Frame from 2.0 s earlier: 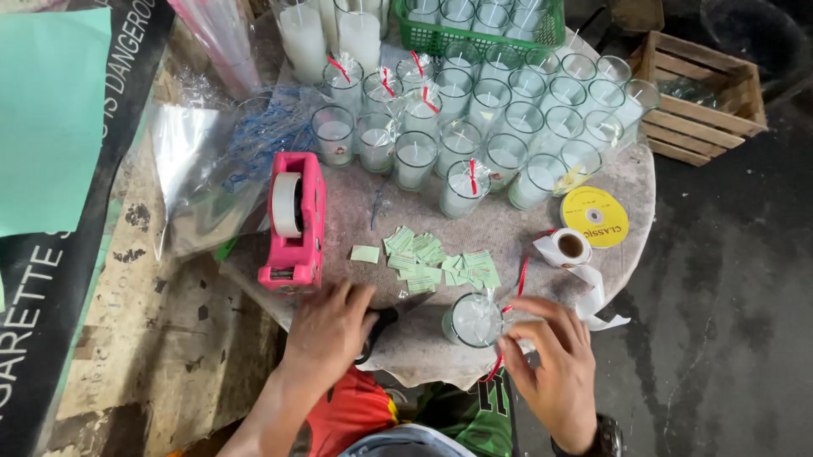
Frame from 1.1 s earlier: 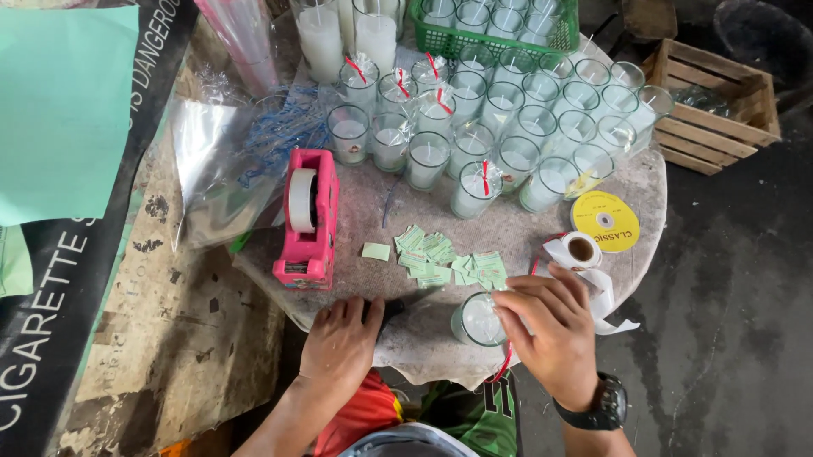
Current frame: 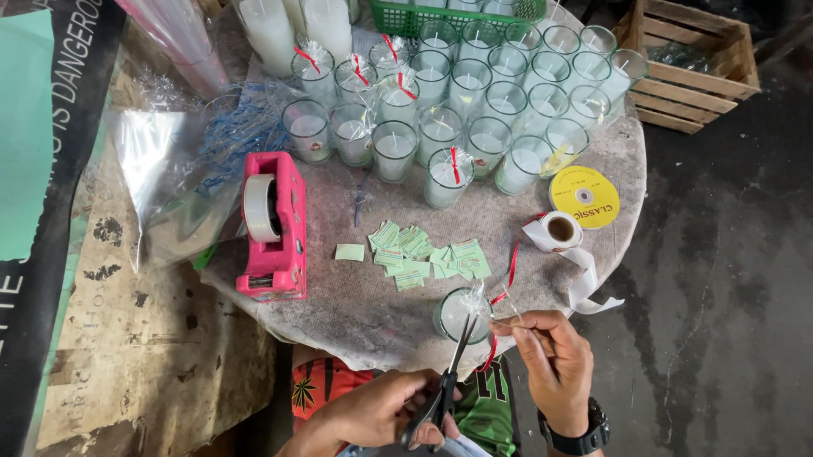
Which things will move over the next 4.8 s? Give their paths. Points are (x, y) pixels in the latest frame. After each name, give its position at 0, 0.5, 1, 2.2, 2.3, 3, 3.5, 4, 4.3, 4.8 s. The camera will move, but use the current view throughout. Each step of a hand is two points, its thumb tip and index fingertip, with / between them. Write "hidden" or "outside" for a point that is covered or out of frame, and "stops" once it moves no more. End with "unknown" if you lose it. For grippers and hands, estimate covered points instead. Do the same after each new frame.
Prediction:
black-handled scissors: (446, 381) (410, 371) (358, 267) (342, 300) stops
long red ribbon: (499, 298) (499, 298) (499, 298) (518, 330) (533, 332) (587, 353) (564, 339) (451, 381) (443, 391) (530, 330)
left hand: (443, 438)/(454, 405) (416, 410)/(419, 362) (392, 315)/(380, 279) (495, 415)/(501, 390) (496, 426)/(509, 387) (536, 453)/(535, 374) (462, 417)/(457, 354) (451, 262)/(446, 257) (444, 295)/(437, 293) (469, 346)/(480, 342)
right hand: (520, 329)/(516, 326) (573, 324)/(557, 324) (461, 358)/(491, 291) (489, 375)/(486, 370) (512, 390)/(505, 380) (509, 448)/(501, 420) (479, 414)/(476, 411) (490, 263)/(488, 257) (491, 305)/(491, 299) (488, 355)/(494, 359)

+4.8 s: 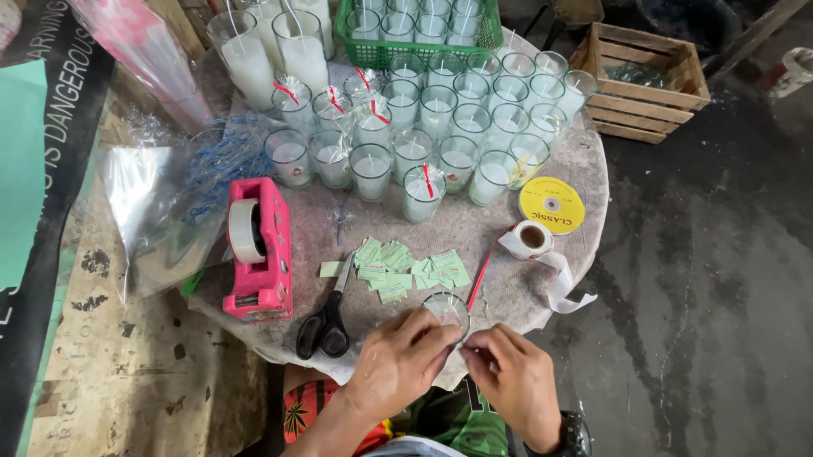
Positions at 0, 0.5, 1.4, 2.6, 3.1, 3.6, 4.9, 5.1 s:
long red ribbon: (474, 293) (482, 278) (490, 268) (482, 278) (435, 348) (436, 352) (405, 366) (464, 280)
left hand: (447, 340)/(456, 334) (448, 333)/(449, 338) (455, 316)/(449, 316) (442, 314)/(439, 321) (426, 334)/(413, 341) (427, 363)/(417, 360) (401, 336)/(400, 348) (428, 358)/(426, 372)
right hand: (467, 349)/(472, 353) (471, 329)/(449, 286) (462, 321)/(458, 316) (458, 321)/(457, 321) (466, 313)/(466, 319) (462, 325)/(460, 300) (436, 324)/(431, 314) (446, 312)/(434, 310)

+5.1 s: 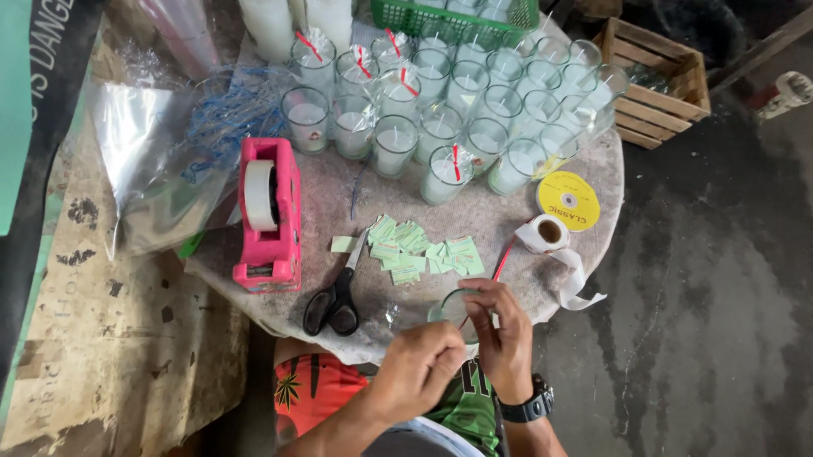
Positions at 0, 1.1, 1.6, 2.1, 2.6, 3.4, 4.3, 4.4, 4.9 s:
black-handled scissors: (338, 292) (348, 288) (362, 320) (451, 397) (464, 365) (381, 307) (432, 284) (435, 284) (367, 296)
long red ribbon: (497, 270) (501, 347) (496, 351) (496, 338) (498, 332) (517, 324) stops
left hand: (461, 348)/(454, 362) (346, 320)/(343, 273) (375, 359)/(383, 316) (454, 448)/(465, 415) (474, 413)/(461, 384) (347, 334)/(379, 284) (406, 299)/(412, 280) (406, 300)/(413, 279) (344, 330)/(363, 294)
right hand: (475, 301)/(463, 299) (474, 342)/(507, 275) (486, 327)/(493, 321) (503, 317)/(499, 316) (504, 326)/(504, 329) (490, 291)/(477, 280) (488, 283)/(489, 281) (486, 282)/(492, 281) (533, 328)/(547, 329)

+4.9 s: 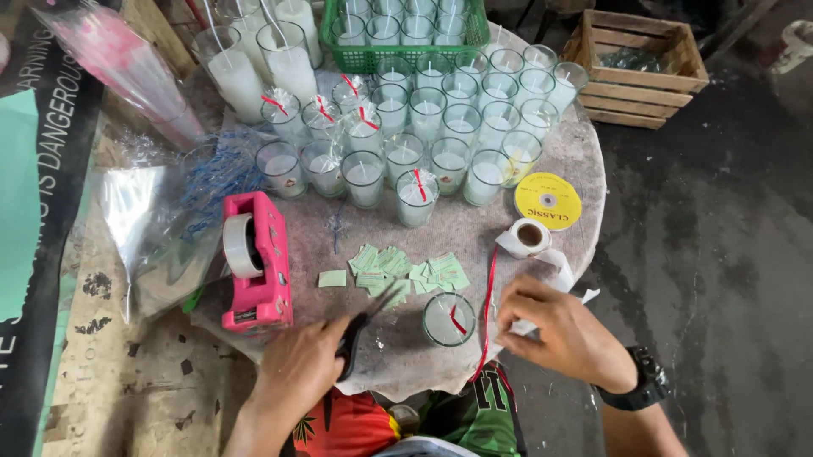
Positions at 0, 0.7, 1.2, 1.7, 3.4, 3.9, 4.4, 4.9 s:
black-handled scissors: (360, 324) (357, 341) (352, 341) (351, 346) (324, 350) stops
white candle in glass: (448, 319) (455, 208) hidden hidden (445, 208) stops
white candle in glass: (363, 178) (363, 178) (363, 178) (358, 192) (427, 322) stops
clear cellophane sheet: hidden hidden hidden hidden (161, 210) (94, 140) (355, 326) (372, 354)
left hand: (333, 360)/(348, 323) (351, 368)/(351, 337) (356, 368)/(353, 334) (354, 367)/(357, 327) (159, 152)/(160, 162) (39, 64)/(45, 75) (303, 271)/(301, 280) (262, 335)/(249, 290)
right hand: (497, 335)/(508, 334) (443, 229)/(457, 178) (378, 195)/(373, 160) (370, 201)/(380, 197) (534, 335)/(527, 317) (542, 329)/(535, 314) (450, 367)/(458, 273) (453, 360)/(455, 357)

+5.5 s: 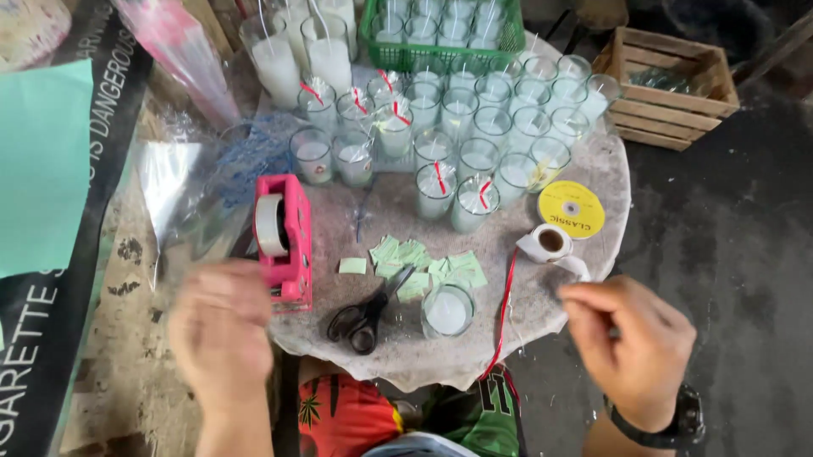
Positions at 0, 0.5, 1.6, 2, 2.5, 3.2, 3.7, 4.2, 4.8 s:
white candle in glass: (447, 311) (447, 311) (447, 311) (442, 320) (435, 328) stops
left hand: (242, 290)/(273, 282) (442, 318)/(434, 308) (414, 342)/(406, 291) (436, 341)/(432, 296) (393, 322)/(386, 291) (422, 338)/(422, 293) (427, 346)/(424, 293) (429, 343)/(428, 295) (435, 323)/(434, 299)
right hand: (567, 301)/(558, 300) (473, 334)/(478, 328) (448, 357)/(464, 268) (445, 344)/(446, 283) (453, 313)/(449, 312) (468, 354)/(472, 331) (456, 325)/(459, 314) (439, 336)/(442, 315) (442, 315)/(443, 317)

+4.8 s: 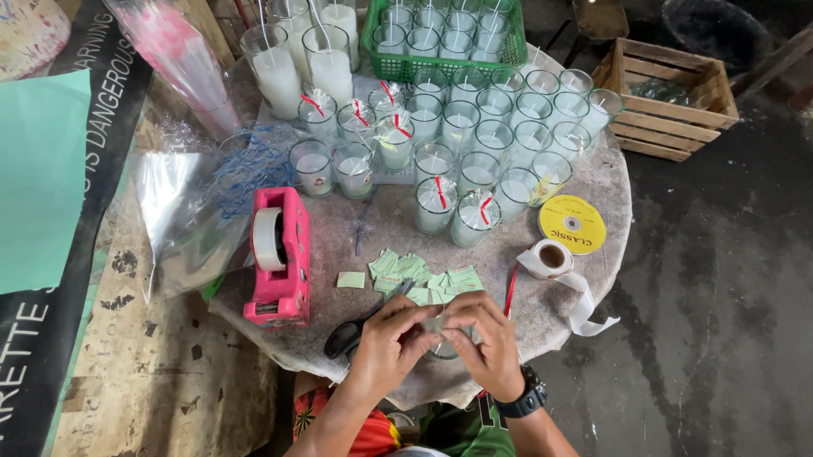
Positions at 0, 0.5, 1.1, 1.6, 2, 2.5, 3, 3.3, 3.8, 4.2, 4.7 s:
clear cellophane sheet: (440, 325) (444, 328) (451, 330) (460, 329) (457, 330) (457, 328) (455, 333) (449, 330) (452, 331) stops
left hand: (439, 333)/(439, 309) (438, 330)/(439, 323) (454, 339)/(445, 324) (455, 333)/(451, 331) (450, 331)/(449, 332) (446, 334)/(446, 332) (440, 341)/(446, 334) (438, 333)/(438, 328) (444, 328)/(435, 323) (444, 331)/(434, 327) (434, 333)/(436, 335)
right hand: (447, 325)/(447, 327) (449, 327)/(472, 288) (460, 329)/(458, 326) (480, 332)/(468, 312) (466, 348)/(455, 311) (467, 331)/(457, 323) (461, 337)/(452, 322) (453, 349)/(449, 325) (449, 338)/(454, 333) (447, 340)/(450, 331) (447, 342)/(443, 329)

